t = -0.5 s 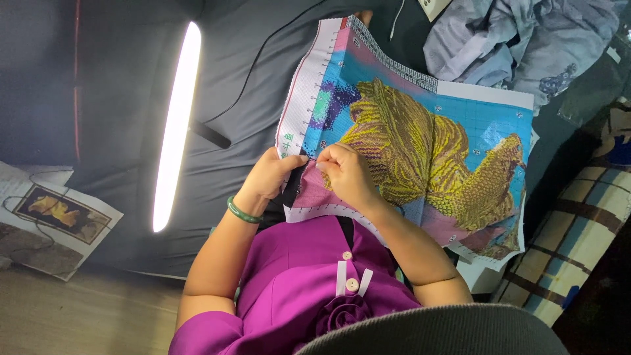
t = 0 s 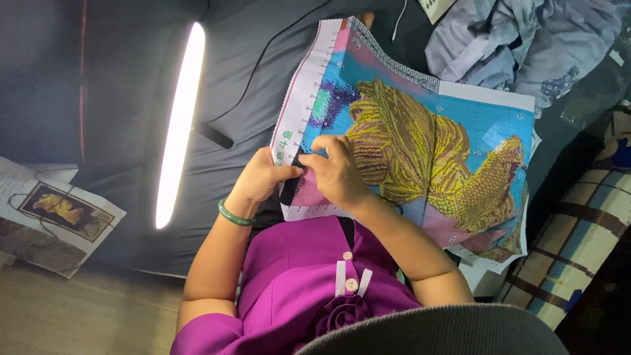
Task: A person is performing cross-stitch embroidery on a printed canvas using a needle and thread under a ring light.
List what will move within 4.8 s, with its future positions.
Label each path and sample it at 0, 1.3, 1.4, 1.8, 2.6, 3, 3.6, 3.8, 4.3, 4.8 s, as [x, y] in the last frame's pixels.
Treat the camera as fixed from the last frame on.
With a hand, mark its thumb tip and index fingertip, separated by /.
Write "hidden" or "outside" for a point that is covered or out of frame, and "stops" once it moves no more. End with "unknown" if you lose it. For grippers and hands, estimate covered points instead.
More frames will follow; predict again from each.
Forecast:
needle with dark thread: [302, 163] [576, 177] [599, 178] [317, 157] [310, 154] [311, 154] [313, 155] [309, 157] [355, 178] [541, 170]
left hand: [309, 171]/[305, 160] [305, 167]/[305, 150] [305, 166]/[304, 149] [313, 156]/[306, 145] [310, 155]/[302, 145] [311, 155]/[302, 143] [312, 155]/[305, 145] [316, 157]/[307, 139] [306, 162]/[297, 136] [303, 165]/[300, 134]

